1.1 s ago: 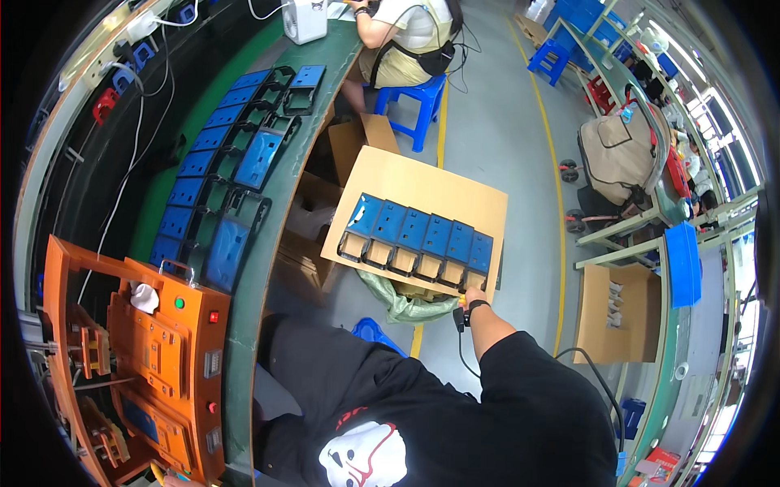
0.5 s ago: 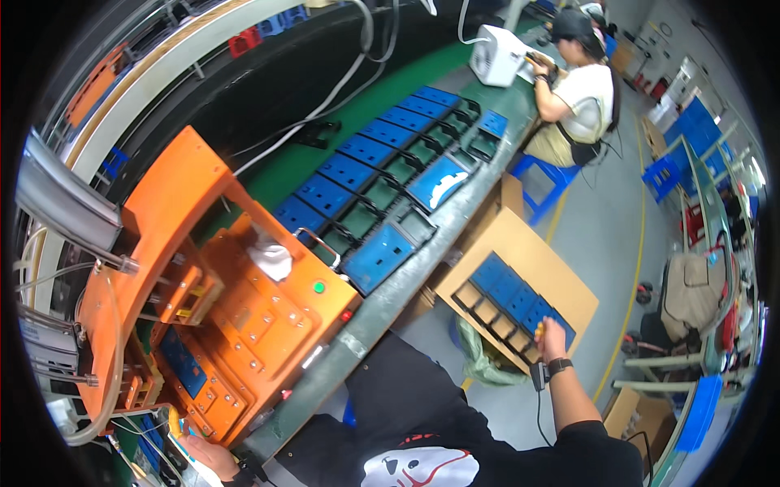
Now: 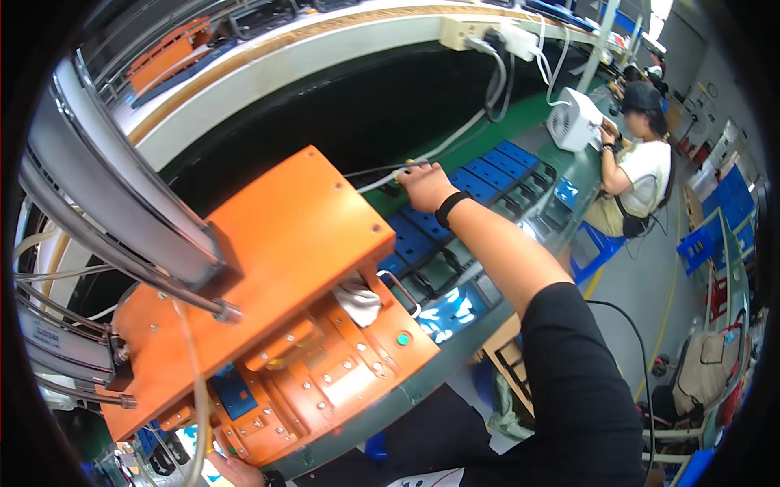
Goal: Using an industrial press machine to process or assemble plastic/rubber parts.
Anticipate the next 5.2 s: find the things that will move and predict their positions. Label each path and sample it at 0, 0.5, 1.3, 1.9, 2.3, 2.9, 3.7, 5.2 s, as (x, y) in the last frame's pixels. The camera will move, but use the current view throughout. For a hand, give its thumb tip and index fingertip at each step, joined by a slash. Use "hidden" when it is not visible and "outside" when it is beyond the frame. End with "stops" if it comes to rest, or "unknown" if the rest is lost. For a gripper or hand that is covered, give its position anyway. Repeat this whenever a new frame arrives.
black plastic frame with handle: (392, 174) (417, 225) (230, 425) (227, 406) (228, 424) (228, 424) (234, 423) (530, 358)
blue adhesive panel: (233, 392) (233, 392) hidden hidden hidden hidden hidden (519, 351)
blue adhesive panel: hidden (209, 460) (209, 460) (211, 461) (213, 463) (185, 463) outside (219, 337)
left hand: (227, 457)/(212, 431) (229, 453)/(210, 425) (249, 455)/(224, 448) (227, 456)/(219, 454) (206, 455)/(207, 453) (172, 475)/(167, 474) outside/(220, 477) (183, 330)/(173, 315)
right hand: (412, 192)/(405, 183) (445, 227)/(444, 218) (295, 468)/(290, 466) (274, 451)/(250, 417) outside/(236, 467) outside/(246, 477) (281, 450)/(261, 434) (568, 376)/(558, 373)

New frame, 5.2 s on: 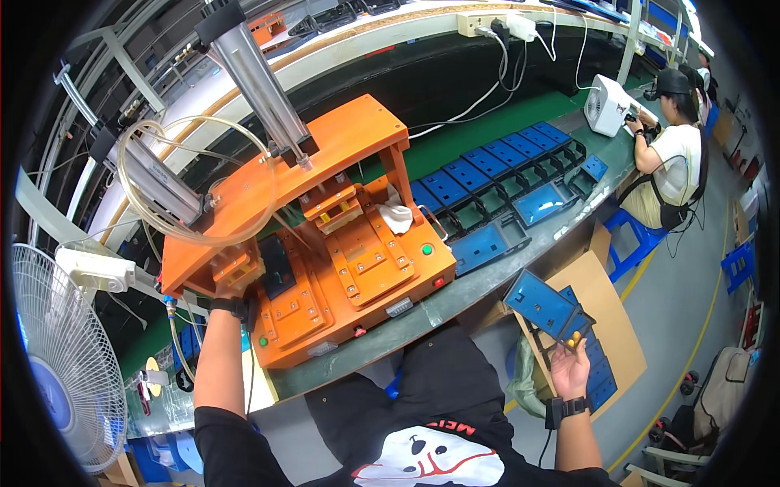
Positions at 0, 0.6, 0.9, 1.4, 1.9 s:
black plastic frame with handle: (547, 308) (559, 306) (602, 328) (618, 362) (614, 359)
blue adhesive panel: (539, 302) (552, 301) (594, 320) (612, 356) (609, 354)
blue adhesive panel: (275, 265) (274, 276) (256, 272) (249, 272) (249, 272)
left hand: (245, 256)/(238, 243) (258, 263)/(244, 254) (241, 275)/(239, 272) (219, 305)/(216, 296) (215, 306)/(217, 293)
right hand: (585, 338)/(575, 333) (589, 339)/(583, 333) (619, 364)/(613, 360) (627, 389)/(622, 389) (627, 377)/(624, 384)

